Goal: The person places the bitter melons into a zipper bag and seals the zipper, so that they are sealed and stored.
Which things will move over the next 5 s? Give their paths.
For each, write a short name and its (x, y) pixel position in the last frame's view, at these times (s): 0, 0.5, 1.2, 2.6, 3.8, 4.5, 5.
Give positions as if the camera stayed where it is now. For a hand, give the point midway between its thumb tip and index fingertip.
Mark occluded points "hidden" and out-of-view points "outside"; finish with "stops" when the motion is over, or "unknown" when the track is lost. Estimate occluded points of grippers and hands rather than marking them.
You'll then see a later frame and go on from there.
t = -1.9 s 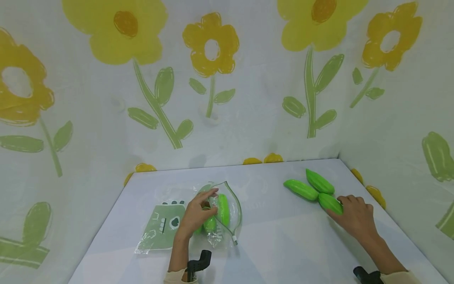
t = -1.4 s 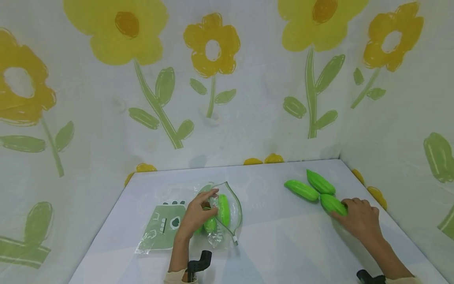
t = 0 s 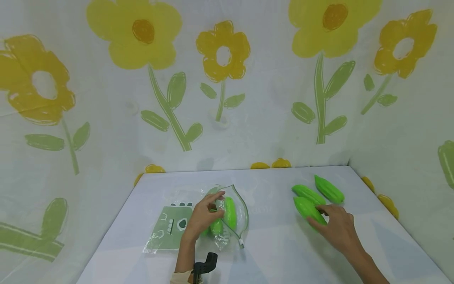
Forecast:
green bitter melon: (309, 211) (285, 211) (264, 212) (238, 212) (230, 216) stops
right hand: (311, 214) (287, 213) (265, 213) (239, 214) (240, 214) (286, 197) (305, 193)

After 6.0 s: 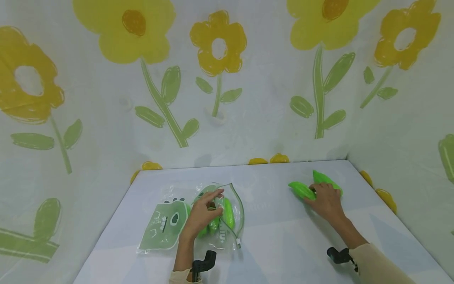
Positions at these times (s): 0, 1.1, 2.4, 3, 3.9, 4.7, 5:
green bitter melon: (305, 192) (271, 204) (238, 212) (235, 214) (228, 218) hidden hidden
right hand: (308, 195) (274, 205) (241, 213) (235, 214) (227, 217) (230, 217) (247, 207)

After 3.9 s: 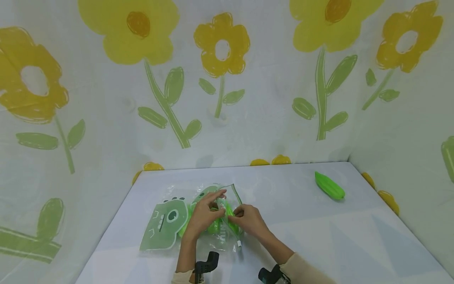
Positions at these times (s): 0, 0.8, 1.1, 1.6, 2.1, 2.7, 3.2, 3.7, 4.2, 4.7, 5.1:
green bitter melon: (330, 186) (330, 186) (330, 186) (330, 186) (330, 186) (328, 184) (328, 184) (320, 184) (303, 191) (282, 197) (268, 201)
right hand: (230, 218) (233, 218) (250, 208) (281, 196) (310, 187) (329, 184) (331, 188) (323, 190) (305, 196) (284, 201) (268, 206)

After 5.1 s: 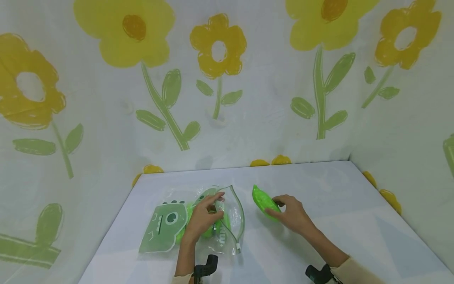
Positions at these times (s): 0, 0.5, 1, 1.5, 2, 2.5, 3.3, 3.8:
green bitter melon: (266, 203) (250, 207) (240, 210) (235, 215) (232, 217) (229, 219) stops
left hand: (223, 203) (222, 204) (223, 203) (223, 204) (223, 204) (224, 204) (228, 205) (225, 213)
right hand: (268, 207) (252, 212) (242, 214) (235, 219) (230, 221) (228, 219) (234, 189) (239, 192)

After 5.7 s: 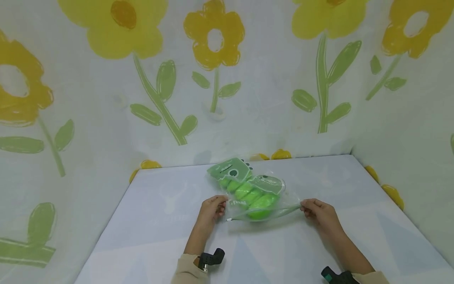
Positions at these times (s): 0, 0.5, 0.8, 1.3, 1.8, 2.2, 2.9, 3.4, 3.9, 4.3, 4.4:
green bitter melon: (253, 198) (248, 203) (246, 207) stops
green bitter melon: (262, 207) (259, 212) (257, 216) stops
left hand: (227, 200) (219, 221) (222, 240) stops
right hand: (300, 203) (295, 214) (297, 212) (283, 208) (234, 229) (222, 243) (223, 243) (228, 242) (230, 241) stops

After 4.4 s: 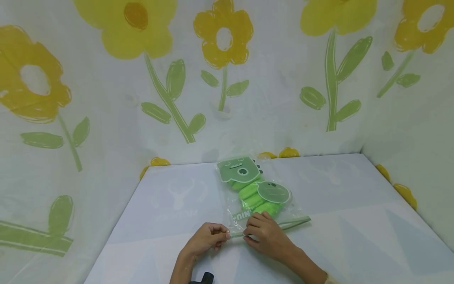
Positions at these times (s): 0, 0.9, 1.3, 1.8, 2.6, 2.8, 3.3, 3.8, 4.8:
right hand: (242, 238) (253, 239) (258, 239) (263, 238) (271, 236) (272, 237) (277, 237) (282, 236) (293, 237)

